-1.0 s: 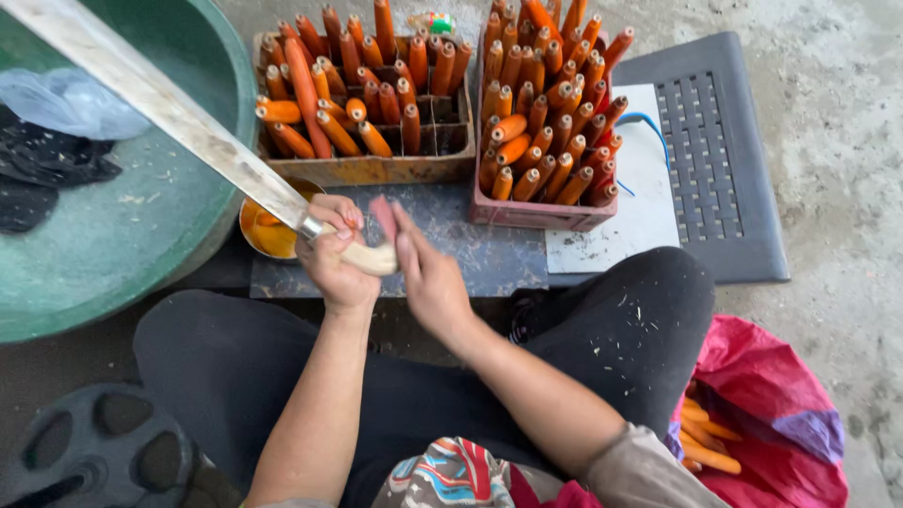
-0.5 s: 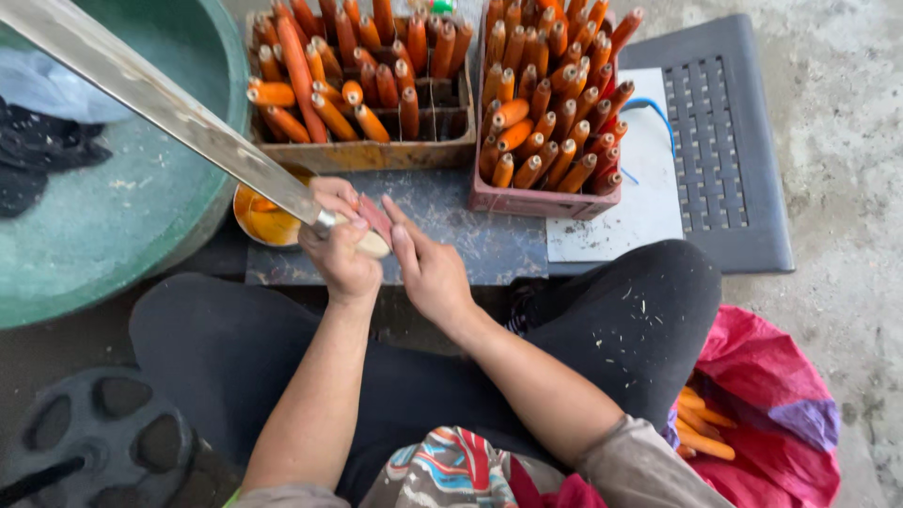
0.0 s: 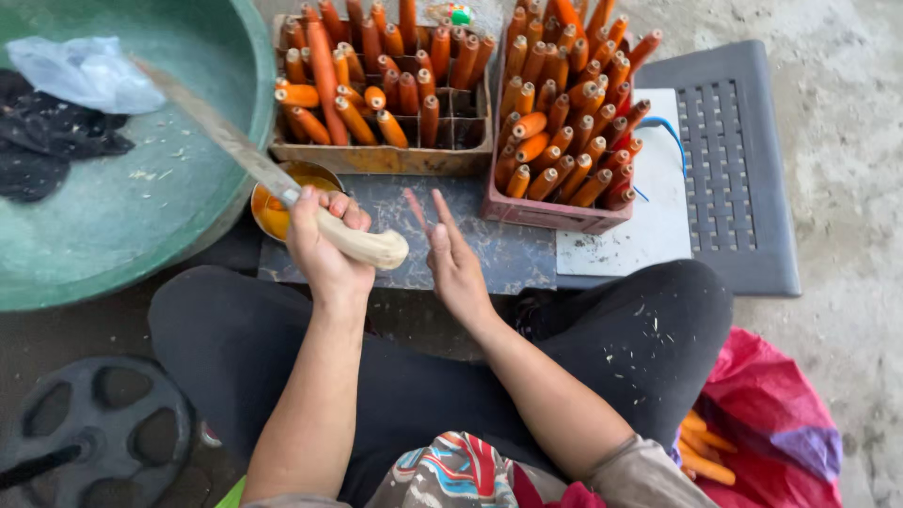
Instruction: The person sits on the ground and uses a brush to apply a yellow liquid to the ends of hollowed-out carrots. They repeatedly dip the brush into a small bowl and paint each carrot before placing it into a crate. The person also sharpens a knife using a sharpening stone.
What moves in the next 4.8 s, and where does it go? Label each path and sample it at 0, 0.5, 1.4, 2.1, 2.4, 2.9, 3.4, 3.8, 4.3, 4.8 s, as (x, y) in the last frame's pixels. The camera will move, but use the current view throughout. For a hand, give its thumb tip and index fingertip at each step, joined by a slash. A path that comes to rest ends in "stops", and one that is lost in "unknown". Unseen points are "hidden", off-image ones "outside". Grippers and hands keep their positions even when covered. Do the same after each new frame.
machete with pale wooden handle: (261, 167) (222, 177) (249, 162) (260, 146) (290, 131) (276, 141) (286, 138) (255, 145) (283, 124) (193, 155)
small pink sharpening stone: (416, 213) (386, 232) (402, 218) (400, 237) (396, 235) (389, 234) (394, 272) (371, 305) (420, 239) (385, 278)
left hand: (310, 195)/(326, 207) (324, 198)/(329, 200) (365, 205)/(371, 205) (371, 204)/(378, 205) (369, 203)/(389, 208) (356, 201)/(381, 208) (356, 195)/(378, 204) (332, 186)/(353, 195) (394, 205)/(389, 185) (352, 189)/(345, 191)
right hand: (441, 237)/(441, 205) (397, 260)/(396, 212) (417, 250)/(414, 210) (414, 262)/(409, 222) (409, 272)/(405, 227) (401, 276)/(402, 225) (394, 274)/(397, 217) (392, 335)/(388, 286) (425, 267)/(424, 226) (395, 280)/(392, 237)

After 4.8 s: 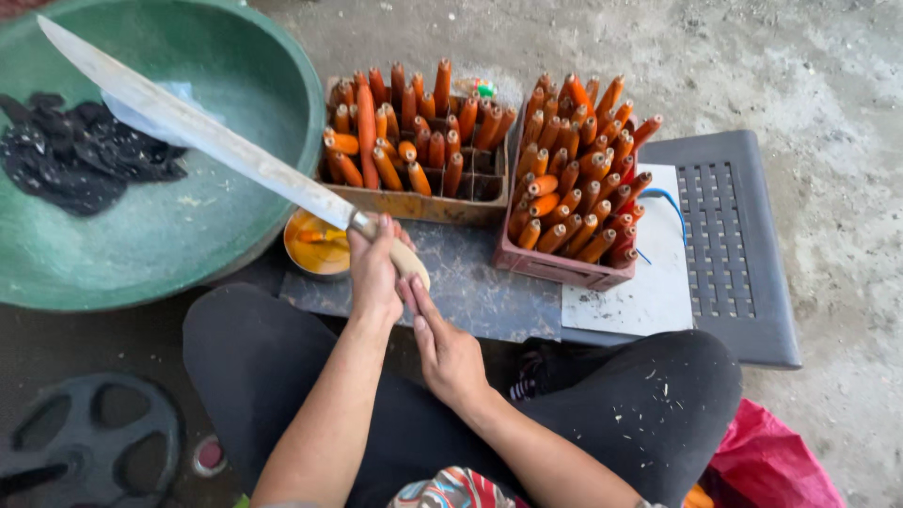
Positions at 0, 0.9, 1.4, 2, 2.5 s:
machete with pale wooden handle: (261, 167) (382, 161) (336, 175) (303, 181) (246, 162)
small pink sharpening stone: (409, 295) (458, 253) stops
left hand: (389, 212)/(382, 213) (438, 241)/(436, 239) (321, 190)/(380, 185) (279, 205)/(284, 195) (285, 201)/(260, 189)
right hand: (420, 297)/(421, 257) (445, 265)/(430, 262) (419, 304)/(430, 279) (352, 232)/(380, 221) (414, 197)/(431, 152)

